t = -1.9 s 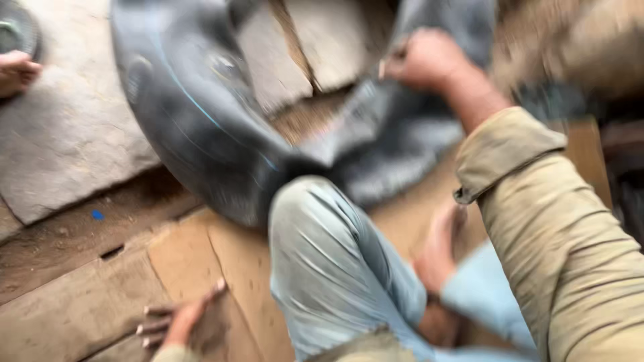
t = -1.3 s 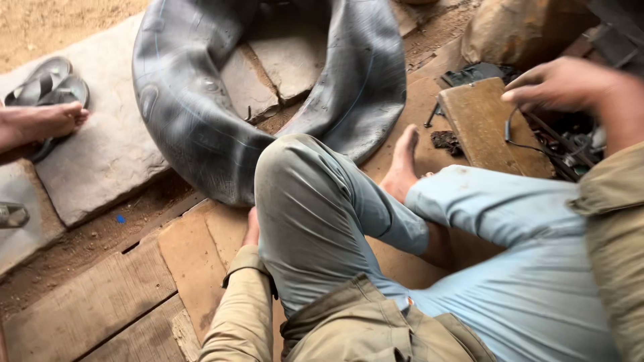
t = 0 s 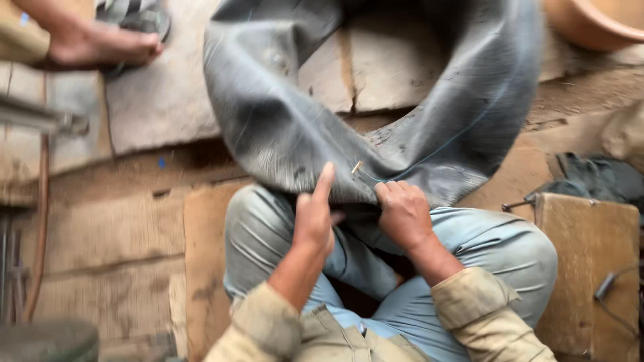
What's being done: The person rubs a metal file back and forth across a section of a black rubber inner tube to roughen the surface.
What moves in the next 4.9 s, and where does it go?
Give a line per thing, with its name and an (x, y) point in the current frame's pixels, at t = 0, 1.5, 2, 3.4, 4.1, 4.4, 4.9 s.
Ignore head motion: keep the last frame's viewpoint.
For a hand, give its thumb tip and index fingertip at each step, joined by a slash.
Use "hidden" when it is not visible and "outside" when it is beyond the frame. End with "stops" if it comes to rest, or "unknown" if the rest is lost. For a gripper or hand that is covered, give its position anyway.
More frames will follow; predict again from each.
black rubber inner tube: (337, 136) (294, 116) (285, 113) (308, 103) (299, 110) (301, 107) (305, 107)
small pale wooden stick: (357, 168) (357, 168) (357, 168) (357, 168) (338, 191) (347, 208) hidden
left hand: (324, 173)/(330, 178) (254, 174)/(274, 156) (257, 176)/(281, 168) (270, 167)/(288, 159) (271, 175)/(286, 170) (272, 174)/(287, 166) (280, 168)/(290, 162)
right hand: (382, 203)/(378, 199) (331, 185)/(330, 179) (310, 105)/(311, 94) (354, 92)/(366, 80) (310, 185)/(316, 198) (319, 201)/(327, 208) (330, 126)/(323, 123)

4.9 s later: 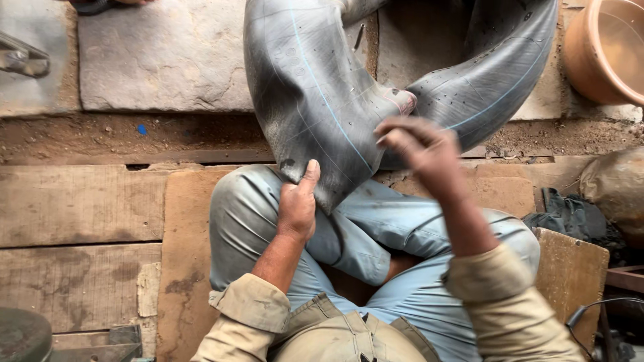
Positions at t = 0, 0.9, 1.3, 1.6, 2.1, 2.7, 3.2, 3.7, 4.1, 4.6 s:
black rubber inner tube: (352, 101) (358, 111) (359, 113) (354, 110) (364, 108) (348, 106) (340, 103) (348, 99) (342, 90) (340, 88)
long flat metal file: hidden hidden hidden hidden hidden (404, 199) (445, 63) (342, 179) (367, 216) (341, 154)
right hand: (392, 134)/(384, 127) (629, 360)/(625, 351) outside (582, 328)/(576, 334) (542, 277)/(550, 282) (420, 237)/(411, 228) (451, 110)/(429, 100) (360, 222)/(352, 200) (391, 263)/(393, 238) (363, 206)/(369, 185)

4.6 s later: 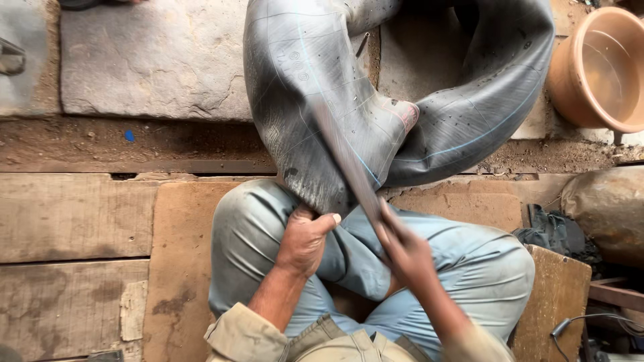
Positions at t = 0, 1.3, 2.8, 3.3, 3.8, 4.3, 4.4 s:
long flat metal file: (356, 176) (371, 251) (351, 121) (331, 120) (344, 179) (355, 226) (342, 171)
right hand: (380, 232)/(384, 208) (396, 294)/(395, 264) (370, 207)/(373, 183) (355, 203)/(359, 181) (364, 233)/(368, 207) (376, 276)/(379, 251) (360, 228)/(365, 204)

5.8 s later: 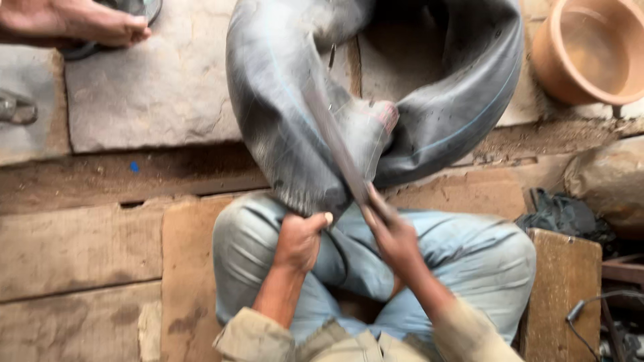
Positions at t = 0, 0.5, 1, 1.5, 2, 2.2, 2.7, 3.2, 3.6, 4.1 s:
long flat metal file: (340, 156) (322, 116) (322, 141) (342, 203) (366, 243) (317, 138) (335, 190) (356, 231) (343, 188) (324, 136)
left hand: (329, 215)/(328, 188) (330, 213)/(330, 189) (332, 216)/(333, 191) (330, 217)/(333, 198) (327, 222)/(328, 202) (327, 219)/(329, 199) (329, 220)/(328, 196) (325, 213)/(325, 192) stops
right hand: (369, 219)/(373, 194) (354, 199)/(359, 175) (350, 208)/(354, 184) (364, 251)/(366, 226) (387, 287)/(384, 262) (349, 203)/(352, 181) (361, 240)/(362, 215) (380, 274)/(380, 245) (374, 236)/(374, 212) (357, 209)/(360, 186)

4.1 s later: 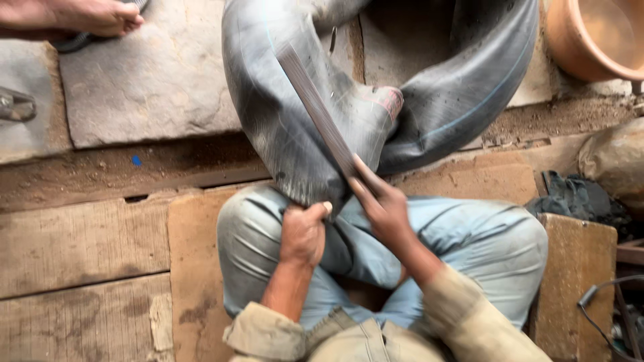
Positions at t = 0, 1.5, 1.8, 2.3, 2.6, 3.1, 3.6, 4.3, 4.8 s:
long flat metal file: (325, 121) (359, 230) (326, 139) (304, 128) (365, 233) (356, 189) (327, 124) (338, 147) (329, 121)
left hand: (327, 202)/(325, 178) (323, 205)/(321, 183) (322, 203)/(323, 184) (321, 206)/(323, 183) (324, 216)/(322, 191) (332, 214)/(327, 187) (328, 212)/(330, 188) stops
right hand: (361, 195)/(364, 171) (382, 272)/(383, 242) (358, 200)/(362, 174) (334, 192)/(339, 165) (395, 285)/(394, 258) (387, 241)/(385, 217) (358, 187)/(360, 159) (368, 209)/(371, 184) (361, 192)/(364, 169)

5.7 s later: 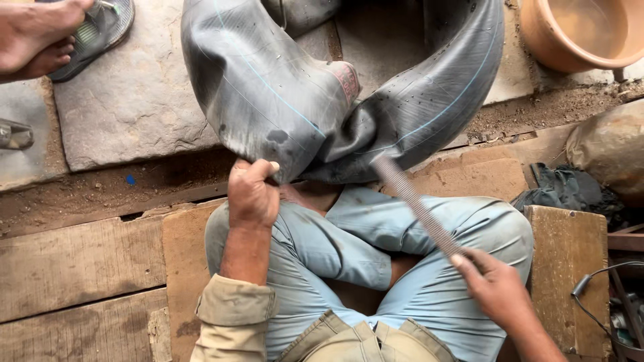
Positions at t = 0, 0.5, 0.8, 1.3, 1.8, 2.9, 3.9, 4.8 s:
black rubber inner tube: (317, 90) (318, 88) (321, 95) (321, 107) (317, 98) (311, 95) (318, 93) (318, 96)
long flat metal file: (425, 218) (332, 189) (334, 192) (368, 212) (361, 198) (335, 196) (343, 183) (305, 137)
left hand: (272, 164)/(273, 142) (294, 177)/(295, 165) (299, 179)/(295, 180) (312, 200)/(311, 178) (315, 195)/(311, 180) stops
right hand: (452, 256)/(457, 253) (342, 205)/(346, 203) (344, 204)/(350, 197) (387, 229)/(392, 222) (392, 251)/(387, 243) (358, 248)/(360, 224) (369, 228)/(369, 204) (331, 193)/(333, 172)

